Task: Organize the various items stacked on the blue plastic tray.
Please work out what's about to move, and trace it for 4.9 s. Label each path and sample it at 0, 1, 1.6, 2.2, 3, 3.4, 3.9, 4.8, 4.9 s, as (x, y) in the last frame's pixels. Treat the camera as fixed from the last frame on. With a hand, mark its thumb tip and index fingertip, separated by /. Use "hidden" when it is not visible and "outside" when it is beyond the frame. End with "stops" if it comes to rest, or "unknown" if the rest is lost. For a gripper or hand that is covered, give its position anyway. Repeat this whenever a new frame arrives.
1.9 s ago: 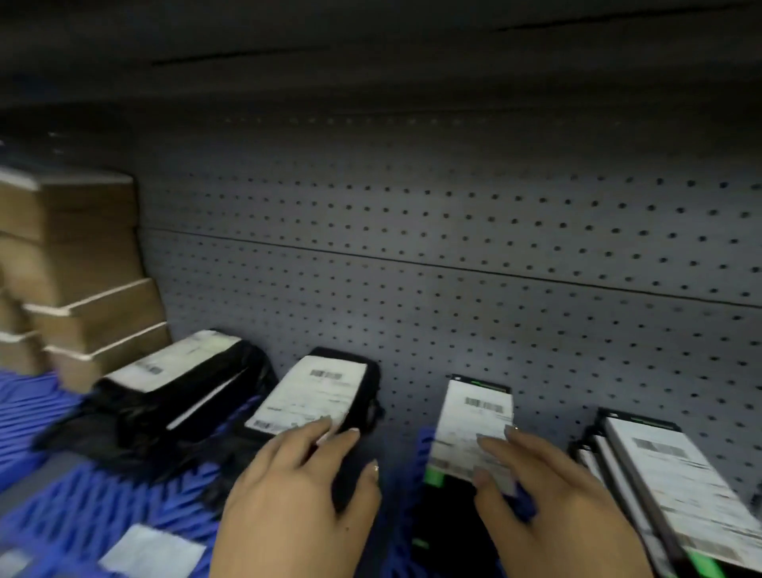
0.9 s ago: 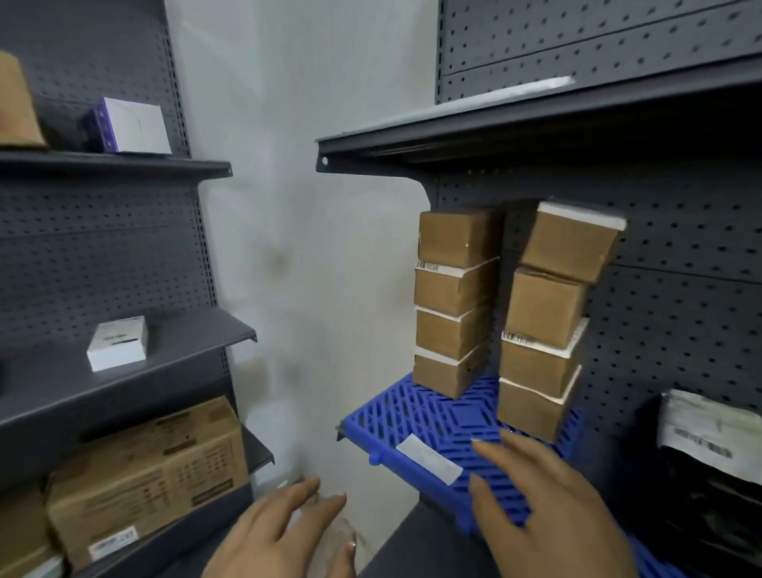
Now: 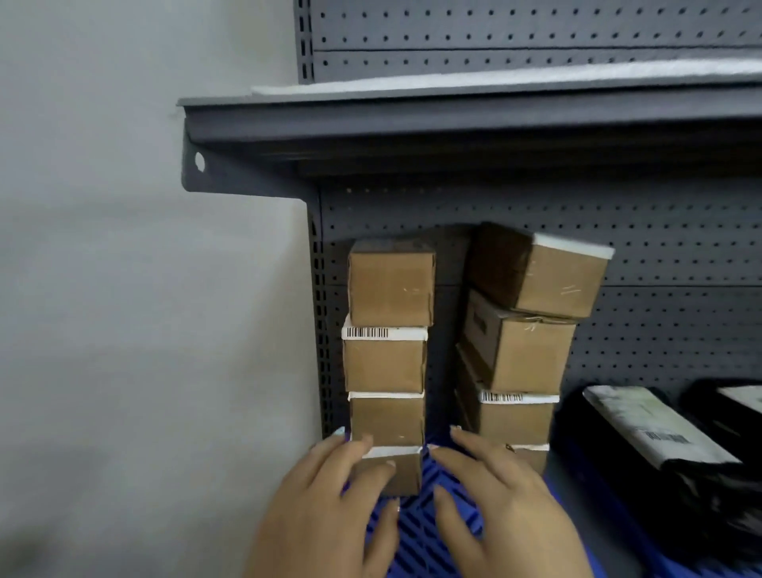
left hand: (393, 514)/(394, 487) (369, 381)/(382, 325) (358, 409)/(374, 341) (360, 451)/(374, 387) (516, 376)/(548, 326) (494, 358)/(518, 298) (509, 360)/(523, 299) (524, 433)/(553, 373) (545, 453)/(568, 393)
right hand: (436, 497)/(422, 462) (412, 388)/(401, 319) (421, 437)/(397, 360) (418, 470)/(392, 393) (583, 381)/(601, 299) (539, 367)/(546, 287) (543, 365)/(546, 283) (591, 460)/(583, 373) (611, 481)/(603, 391)

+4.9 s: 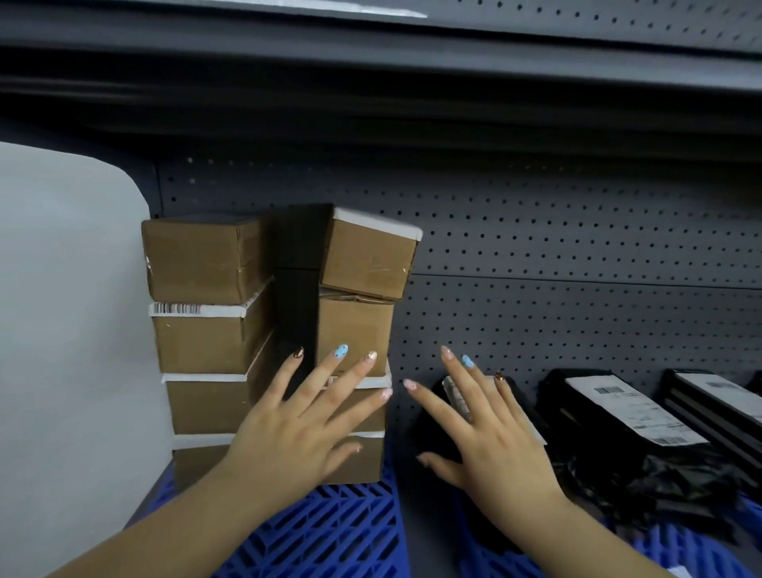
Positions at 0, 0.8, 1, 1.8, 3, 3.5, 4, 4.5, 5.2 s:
left hand: (357, 439)/(380, 377) (514, 571)/(525, 512) (501, 553)/(534, 499) (486, 533)/(522, 471) (558, 541)/(561, 465) (631, 519)/(680, 453) (622, 516)/(666, 451) (614, 515)/(679, 456) (598, 518)/(652, 469)
right hand: (421, 466)/(414, 376) outside/(592, 508) (591, 563)/(558, 496) (546, 540)/(531, 463) (620, 530)/(608, 467) (739, 535)/(720, 457) (695, 496)/(681, 429) (701, 495)/(685, 432) (721, 509)/(687, 471)

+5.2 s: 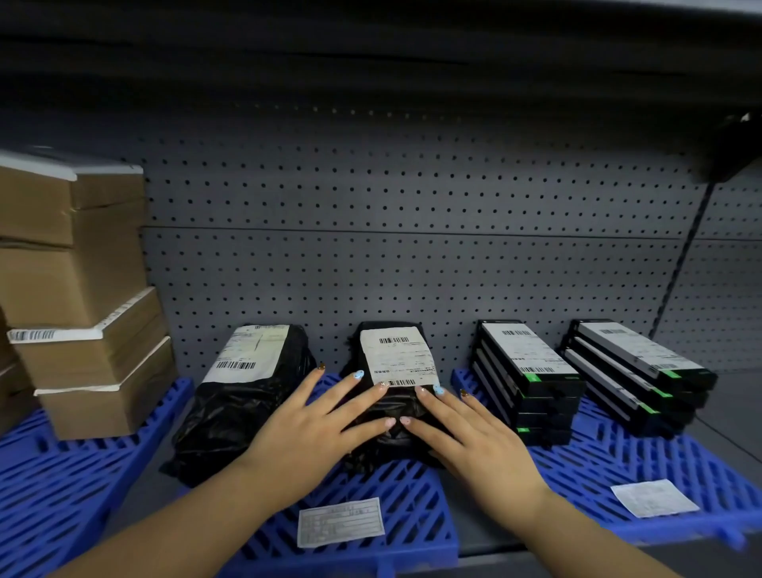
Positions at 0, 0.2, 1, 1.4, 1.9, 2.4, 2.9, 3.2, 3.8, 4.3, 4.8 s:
left hand: (330, 459)/(382, 411) (338, 453)/(383, 408) (345, 461)/(361, 421) (416, 496)/(404, 443) outside/(522, 508) (516, 458)/(563, 403) (511, 450)/(553, 385) (524, 448)/(565, 383) (537, 423)/(539, 349) (538, 412)/(529, 359) (545, 395)/(528, 366)
right hand: (437, 444)/(408, 411) (437, 437)/(411, 406) (482, 452)/(464, 409) (608, 489)/(581, 449) (670, 543)/(629, 486) (643, 482)/(622, 427) (573, 442)/(557, 407) (576, 426)/(564, 401) (582, 413)/(565, 392) (586, 411)/(570, 390) (590, 411)/(574, 387)

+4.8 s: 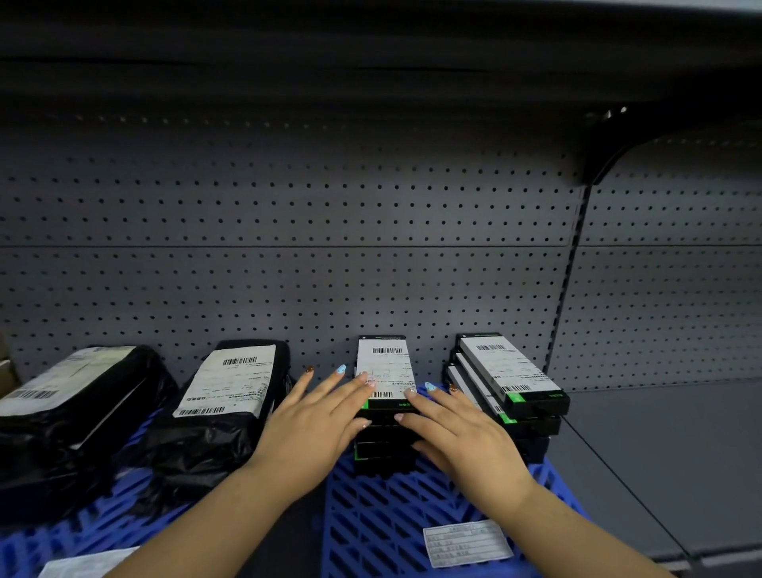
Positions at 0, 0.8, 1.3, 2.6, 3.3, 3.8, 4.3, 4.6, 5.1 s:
left hand: (366, 423)/(367, 389) (355, 477)/(368, 385) (355, 457)/(373, 402) (354, 435)/(354, 382) (469, 470)/(488, 422) (482, 468)/(516, 426) (451, 472)/(498, 424) (455, 463)/(504, 424) (436, 482)/(499, 427)
right hand: (416, 440)/(402, 414) (394, 449)/(399, 376) (423, 462)/(389, 412) (413, 435)/(401, 385) (516, 465)/(505, 420) (600, 457)/(565, 421) (561, 455)/(535, 420) (555, 457)/(534, 424) (568, 454)/(545, 421)

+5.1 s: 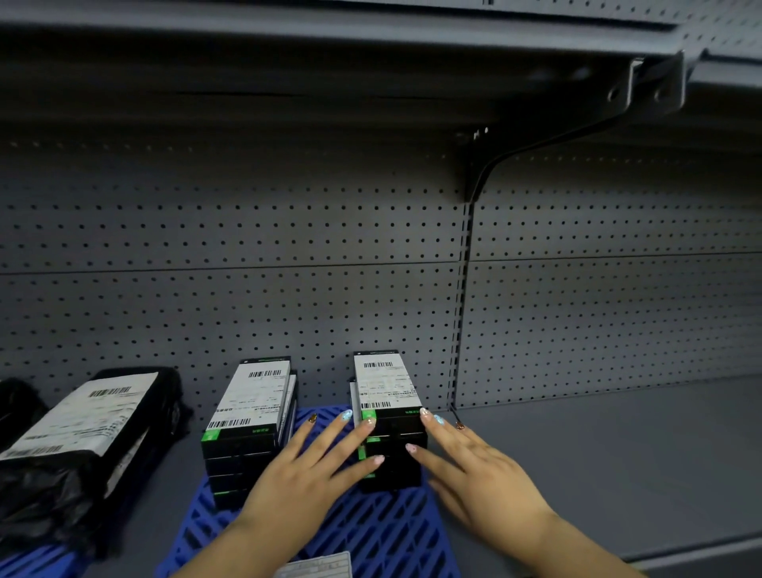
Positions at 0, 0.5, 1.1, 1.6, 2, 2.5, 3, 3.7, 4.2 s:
left hand: (308, 513)/(373, 450) (294, 515)/(370, 464) (320, 508)/(374, 456) (365, 478)/(377, 427) (371, 459)/(368, 411) (371, 475)/(380, 403) (370, 460)/(382, 410) (370, 482)/(371, 422) (356, 481)/(350, 426)
right hand: (433, 477)/(414, 442) (443, 486)/(415, 467) (431, 478)/(405, 444) (414, 459)/(403, 424) (410, 451)/(410, 411) (403, 480)/(402, 416) (399, 466)/(396, 418) (414, 490)/(418, 426) (406, 510)/(412, 432)

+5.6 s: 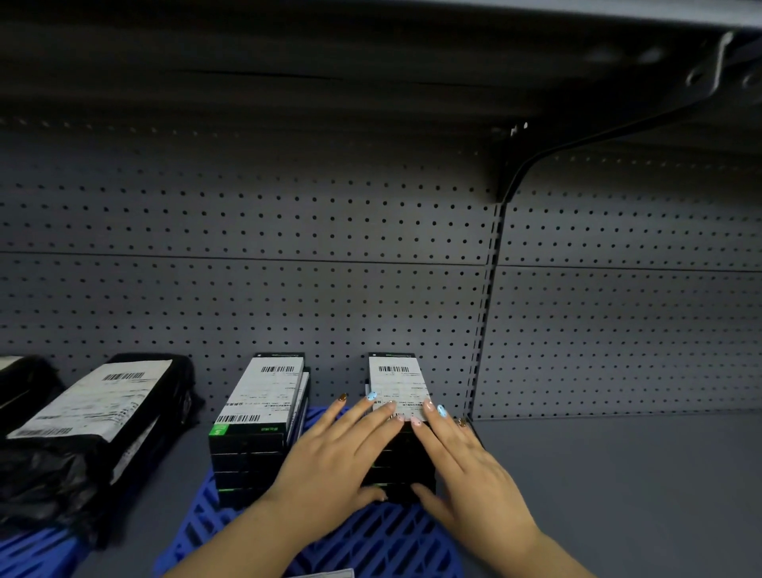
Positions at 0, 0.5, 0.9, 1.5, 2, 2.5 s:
left hand: (383, 507)/(393, 420) (381, 502)/(399, 429) (360, 480)/(394, 429) (375, 465)/(391, 407) (373, 465)/(396, 413) (382, 468)/(395, 406)
right hand: (413, 490)/(416, 414) (422, 490)/(423, 425) (432, 474)/(434, 413) (422, 475)/(442, 403) (409, 495)/(410, 421) (406, 467)/(418, 411)

